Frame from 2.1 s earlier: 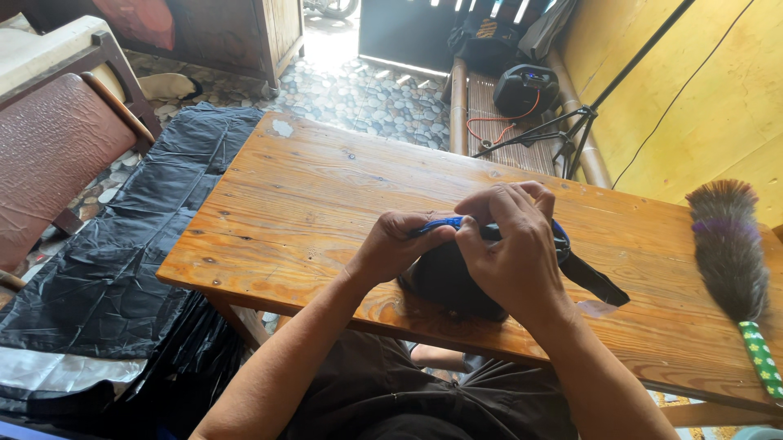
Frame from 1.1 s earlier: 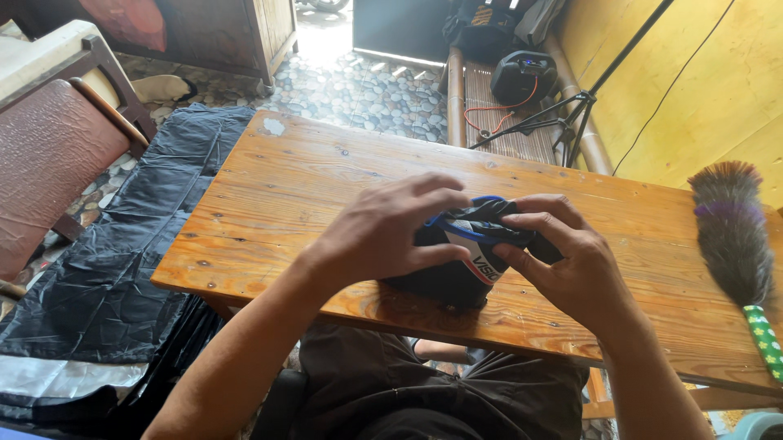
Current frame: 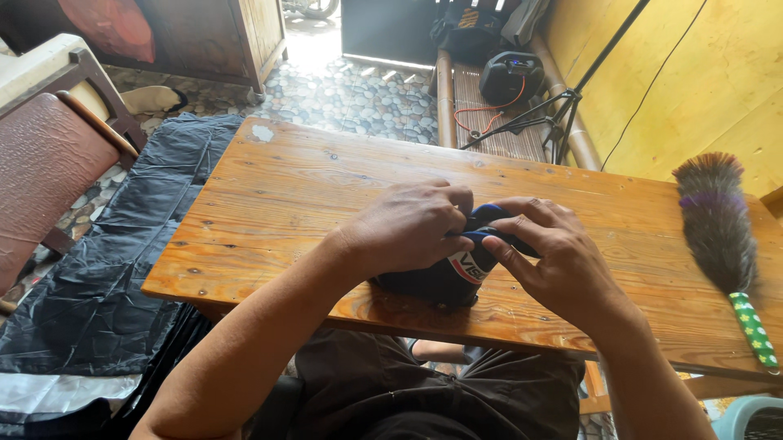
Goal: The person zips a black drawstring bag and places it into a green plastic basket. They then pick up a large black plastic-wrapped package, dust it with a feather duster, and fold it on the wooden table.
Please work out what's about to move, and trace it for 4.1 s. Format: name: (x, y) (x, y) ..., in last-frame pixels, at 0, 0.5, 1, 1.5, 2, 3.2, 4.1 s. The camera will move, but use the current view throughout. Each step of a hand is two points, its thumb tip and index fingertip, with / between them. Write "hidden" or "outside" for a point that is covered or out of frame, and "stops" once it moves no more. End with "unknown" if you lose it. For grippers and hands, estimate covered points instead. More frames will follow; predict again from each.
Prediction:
left hand: (472, 250)/(450, 239) (471, 245)/(481, 222) (466, 254)/(466, 248) (469, 250)/(468, 238) (472, 250)/(466, 241) (451, 249)/(438, 247) (448, 256)/(448, 207)
right hand: (489, 246)/(487, 234) (488, 242)/(490, 236) (489, 257)/(484, 231) (490, 250)/(497, 245) (487, 265)/(502, 206) (481, 250)/(483, 240) (465, 257)/(470, 240)

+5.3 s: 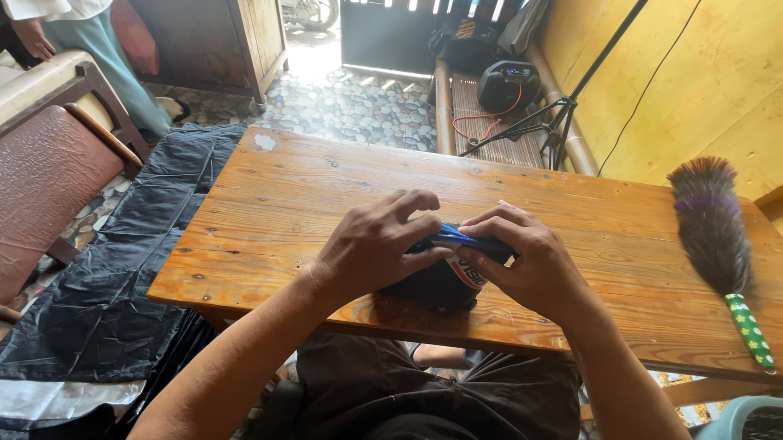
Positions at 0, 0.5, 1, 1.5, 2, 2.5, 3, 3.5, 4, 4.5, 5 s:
black pouch with blue zipper: (440, 271) (439, 269) (438, 267) (434, 269) (431, 270) (430, 269) (427, 268) (409, 274) (411, 270) stops
left hand: (446, 251)/(434, 233) (448, 245)/(433, 240) (439, 249)/(437, 217) (438, 249)/(438, 229) (433, 252)/(437, 222) (436, 254)/(438, 227) (434, 247)/(437, 226) (422, 248)/(430, 227) (425, 248)/(421, 227) (422, 236)/(426, 230) (424, 248)/(423, 229)
right hand: (462, 256)/(463, 237) (460, 253)/(458, 218) (453, 244)/(455, 232) (453, 245)/(454, 232) (456, 245)/(454, 234) (454, 248)/(453, 237) (452, 249)/(455, 230) (403, 242)/(435, 239) (430, 222)/(426, 213) (411, 230)/(428, 216) (424, 224)/(420, 211)

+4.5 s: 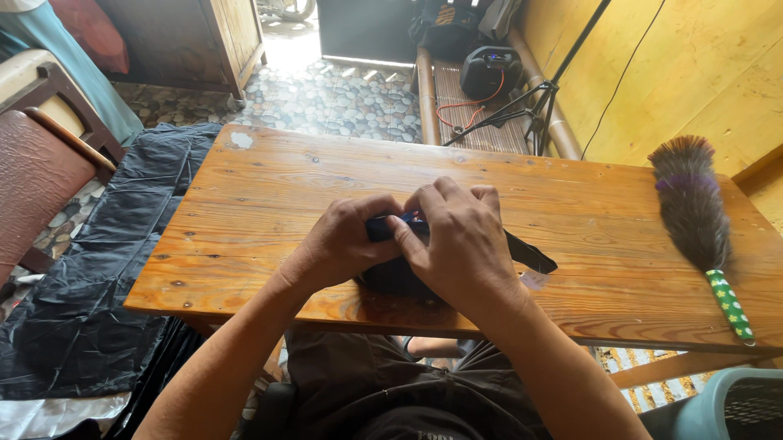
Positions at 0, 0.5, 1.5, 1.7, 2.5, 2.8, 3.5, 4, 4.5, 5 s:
black pouch with blue zipper: (398, 266) (397, 265) (418, 259) (420, 261) (440, 272) (441, 274) (454, 268) (522, 261) (580, 264) (593, 268)
left hand: (403, 232)/(407, 225) (406, 244)/(404, 224) (411, 235)/(409, 220) (413, 241)/(412, 220) (467, 247)/(462, 215) (468, 245)/(464, 223) (477, 236)/(484, 217) (554, 237)/(546, 208) (622, 233)/(620, 230) (624, 235)/(653, 236)
right hand: (391, 227)/(408, 211) (404, 219)/(399, 207) (472, 252)/(484, 228) (471, 253)/(481, 237) (478, 249)/(482, 230) (484, 248)/(493, 226) (492, 232)/(497, 223) (575, 232)/(582, 223) (639, 248)/(645, 240) (652, 252)/(660, 238)

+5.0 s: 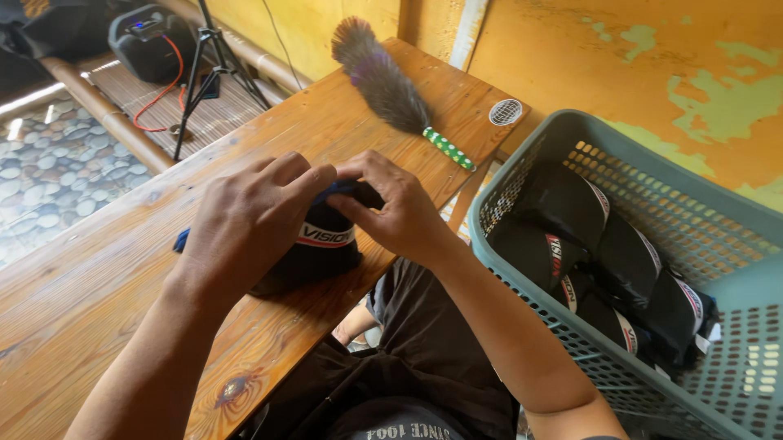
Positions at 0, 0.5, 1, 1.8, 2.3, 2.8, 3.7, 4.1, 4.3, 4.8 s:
black pouch with blue zipper: (306, 251) (306, 232) (345, 202) (375, 196) (580, 193) (675, 281) (684, 347) (680, 368) (677, 368) (694, 397)
left hand: (308, 194)/(325, 180) (266, 186)/(236, 128) (304, 177)/(297, 188) (336, 162)/(326, 171) (523, 139)/(508, 153) (660, 225)/(628, 230) (659, 305)/(619, 289) (648, 358)/(658, 350) (656, 355)/(642, 344) (576, 280)/(566, 275)
right hand: (332, 200)/(332, 178) (341, 201)/(346, 179) (393, 159)/(410, 130) (382, 151)/(393, 151) (610, 162)/(608, 141) (726, 262)/(728, 250) (736, 330)/(735, 315) (697, 368)/(685, 344) (694, 376)/(682, 350) (660, 312)/(646, 279)

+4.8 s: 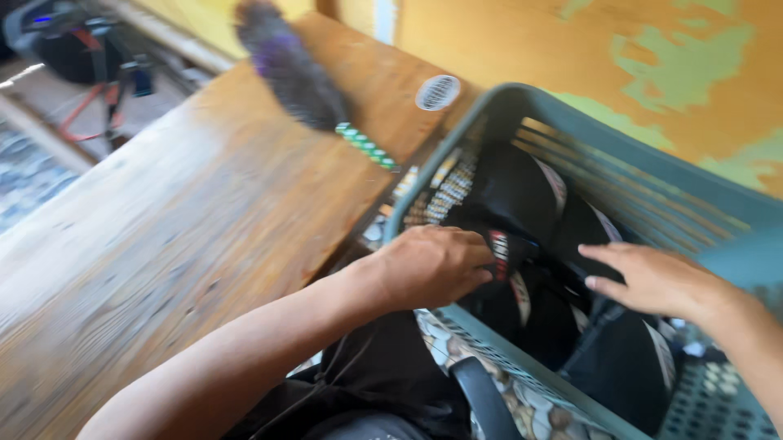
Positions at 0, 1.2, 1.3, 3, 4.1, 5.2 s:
feather duster with green handle: (306, 89) outside (267, 159) hidden hidden hidden
left hand: (485, 277)/(476, 271) outside outside outside outside outside
right hand: (587, 285)/(576, 250) (542, 85)/(545, 93) (254, 263)/(278, 272) (120, 263)/(82, 239) outside outside

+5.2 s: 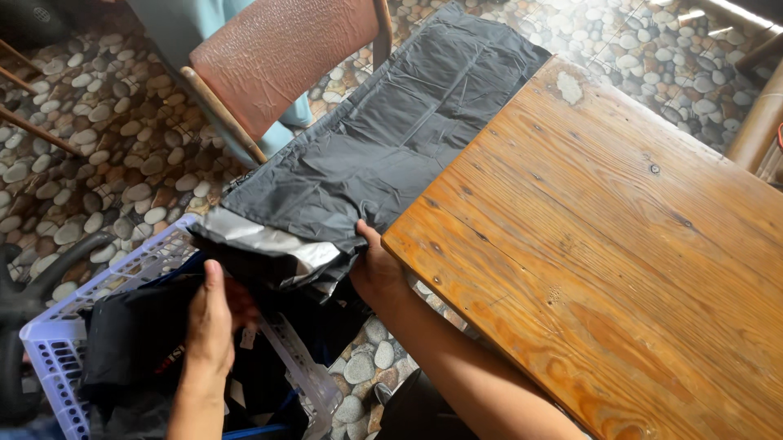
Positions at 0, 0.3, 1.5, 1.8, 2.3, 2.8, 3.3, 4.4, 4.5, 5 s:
folded black plastic garment with silver stripe: (373, 147) (356, 166) (158, 328) (446, 253) outside outside hidden hidden hidden hidden
left hand: (207, 260)/(242, 286) (211, 205)/(239, 226) unknown
right hand: (353, 215)/(343, 218) (336, 239)/(331, 240) (301, 222)/(309, 209) (670, 270)/(676, 249) outside outside outside outside outside outside

